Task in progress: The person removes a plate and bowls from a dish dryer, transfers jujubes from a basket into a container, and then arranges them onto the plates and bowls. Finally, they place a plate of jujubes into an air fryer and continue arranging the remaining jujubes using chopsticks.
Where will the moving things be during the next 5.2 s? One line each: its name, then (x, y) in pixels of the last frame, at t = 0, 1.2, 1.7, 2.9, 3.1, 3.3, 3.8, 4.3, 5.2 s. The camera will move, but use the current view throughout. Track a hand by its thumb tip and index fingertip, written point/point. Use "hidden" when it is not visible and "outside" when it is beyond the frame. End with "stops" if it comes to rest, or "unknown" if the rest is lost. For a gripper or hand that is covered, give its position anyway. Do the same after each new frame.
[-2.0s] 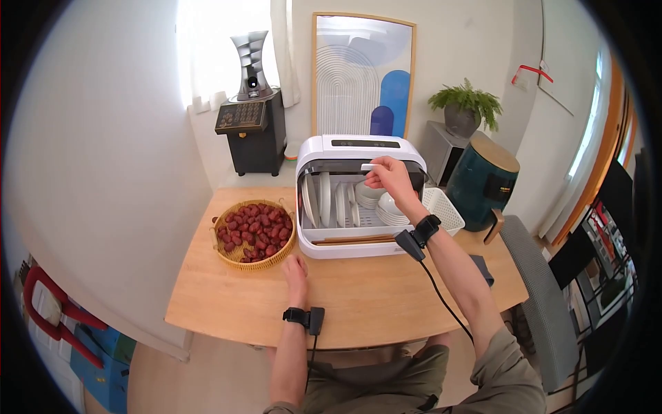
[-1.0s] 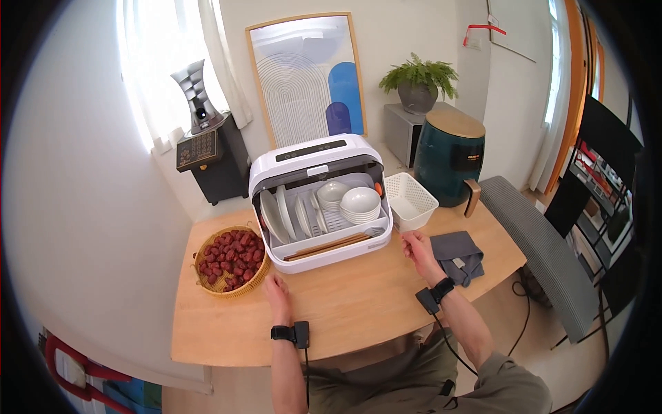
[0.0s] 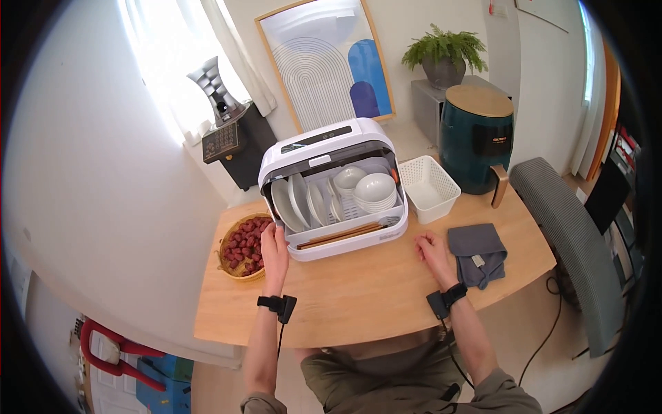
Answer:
round white plate: (284, 205) (286, 203) (284, 205) (280, 254) (305, 278) (335, 294) (341, 298) stops
left hand: (277, 229)/(273, 223) (278, 196)/(275, 208) (272, 195)/(269, 207) (246, 251)/(249, 255) (270, 268)/(279, 275) (301, 281)/(311, 290) (308, 285)/(316, 293) (306, 290)/(307, 283) (285, 274)/(296, 278)

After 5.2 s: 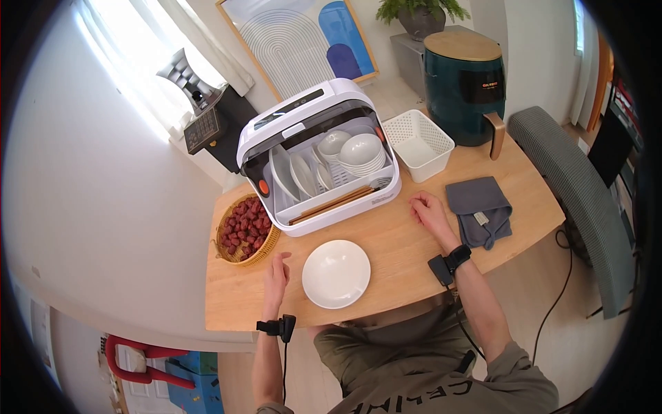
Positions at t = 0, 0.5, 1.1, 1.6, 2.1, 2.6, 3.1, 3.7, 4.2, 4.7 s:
left hand: (278, 254)/(291, 256) (262, 193)/(265, 192) (266, 171)/(268, 175) (277, 164)/(273, 171) (277, 154)/(273, 171) (275, 158)/(272, 174) (277, 158)/(270, 167) (276, 163)/(271, 171) (277, 163)/(275, 178) (277, 163)/(274, 177)

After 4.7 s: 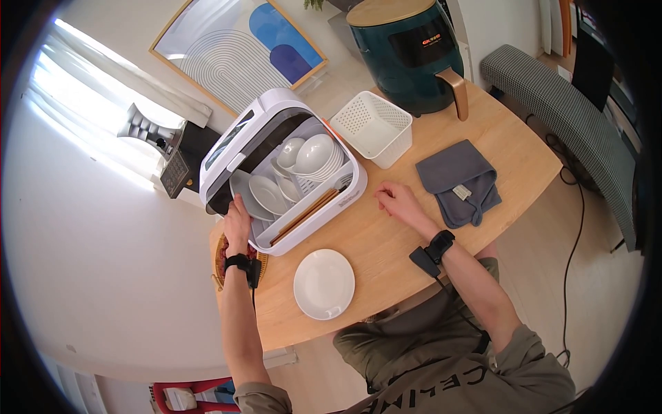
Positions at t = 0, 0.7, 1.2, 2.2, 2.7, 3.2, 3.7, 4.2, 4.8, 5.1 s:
left hand: (237, 194)/(242, 205) (236, 190)/(242, 200) (235, 190)/(240, 200) (235, 188)/(241, 200) (235, 191)/(239, 206) (231, 197)/(232, 208) (238, 193)/(239, 206) (238, 190)/(235, 203) (236, 195)/(236, 207) (225, 200)/(227, 210)

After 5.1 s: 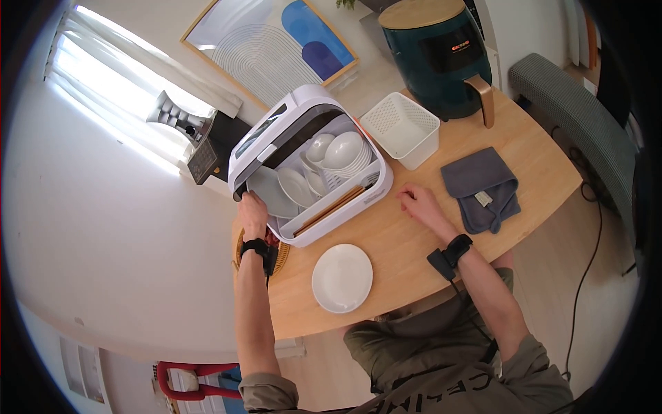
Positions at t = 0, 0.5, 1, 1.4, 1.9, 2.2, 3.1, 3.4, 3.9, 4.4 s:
square pale blue plate: (270, 193) (263, 206) (284, 244) (378, 242) (394, 237) (402, 240) (394, 249) stops
left hand: (252, 189)/(253, 199) (239, 205)/(240, 212) (251, 254)/(262, 253) (342, 260)/(357, 254) (367, 259)/(376, 251) (376, 262)/(381, 253) (380, 279)/(355, 262) (390, 287)/(358, 264) (389, 292)/(359, 268) (340, 289)/(351, 285)
right hand: (400, 194)/(399, 198) (401, 195)/(399, 197) (400, 194)/(400, 197) (405, 182)/(402, 188) (410, 190)/(402, 187) (411, 205)/(401, 197) (404, 211)/(392, 208) (405, 208)/(394, 203) (401, 208)/(390, 204) (418, 181)/(400, 179)

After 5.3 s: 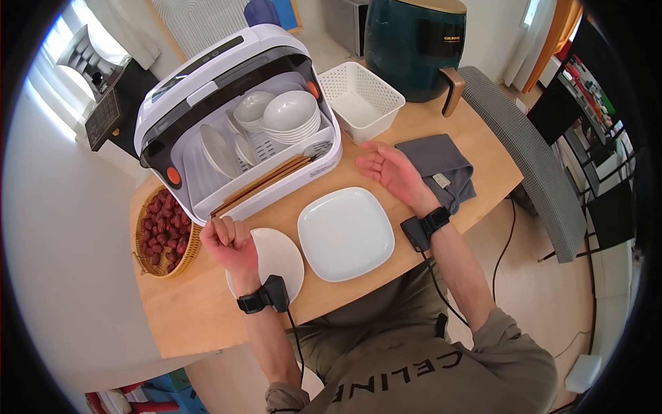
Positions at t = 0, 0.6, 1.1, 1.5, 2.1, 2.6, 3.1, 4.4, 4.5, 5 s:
left hand: (207, 221)/(222, 243) (217, 209)/(230, 235) (230, 202)/(242, 230) (229, 202)/(241, 231) (209, 213)/(220, 234) stops
right hand: (382, 147)/(363, 146) (376, 148)/(369, 153) (376, 148)/(369, 156) stops

